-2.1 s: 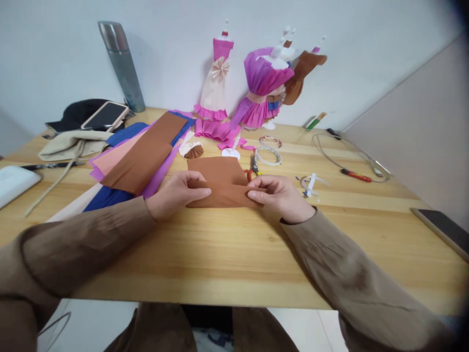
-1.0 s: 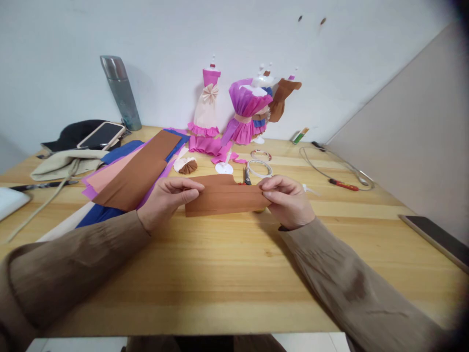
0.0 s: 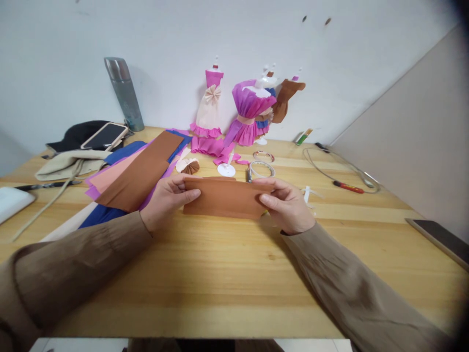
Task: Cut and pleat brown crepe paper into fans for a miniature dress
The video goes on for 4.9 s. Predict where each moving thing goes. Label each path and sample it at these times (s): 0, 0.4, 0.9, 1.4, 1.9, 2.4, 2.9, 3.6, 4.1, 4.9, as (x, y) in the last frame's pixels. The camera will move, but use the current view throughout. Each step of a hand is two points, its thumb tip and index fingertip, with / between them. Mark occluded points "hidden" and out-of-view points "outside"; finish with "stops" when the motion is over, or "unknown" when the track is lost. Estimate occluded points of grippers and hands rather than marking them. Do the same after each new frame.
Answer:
left hand: (203, 192)/(203, 180) (200, 187)/(197, 192) (201, 188)/(201, 185) (199, 188)/(202, 180) (197, 191)/(201, 188) (200, 191)/(199, 190) (200, 191)/(198, 191) (200, 189)/(196, 189) (201, 190)/(193, 177) (202, 191)/(198, 190)
right hand: (258, 196)/(255, 183) (258, 192)/(257, 185) (255, 193)/(256, 187) (257, 192)/(259, 187) (266, 196)/(267, 191) (263, 195)/(264, 193) (255, 195)/(263, 193) (255, 194)/(263, 192) (254, 193)/(261, 184) (252, 193)/(254, 188)

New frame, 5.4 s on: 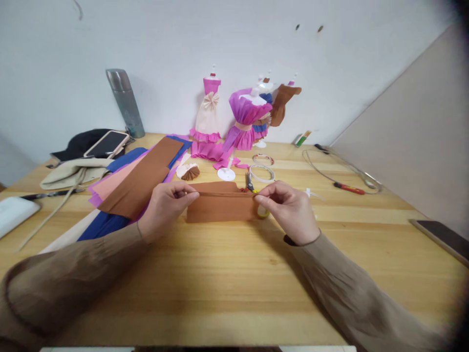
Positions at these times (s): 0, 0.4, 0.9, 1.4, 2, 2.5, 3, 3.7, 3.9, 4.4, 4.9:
small brown crepe paper piece: (222, 202) (223, 202) (225, 195) (228, 190) (228, 193) (228, 193) (227, 193) stops

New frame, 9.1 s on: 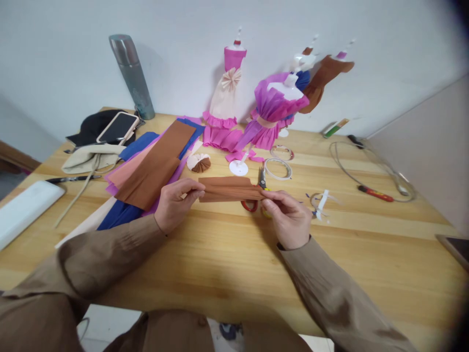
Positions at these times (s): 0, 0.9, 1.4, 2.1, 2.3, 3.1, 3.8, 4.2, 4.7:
right hand: (263, 199)/(262, 194) (267, 199)/(268, 194) (267, 200)/(264, 195) (266, 201)/(268, 202) (266, 204)/(268, 205) (265, 203)/(269, 201) (267, 202)/(265, 193) (267, 201)/(263, 197) (267, 201)/(267, 201)

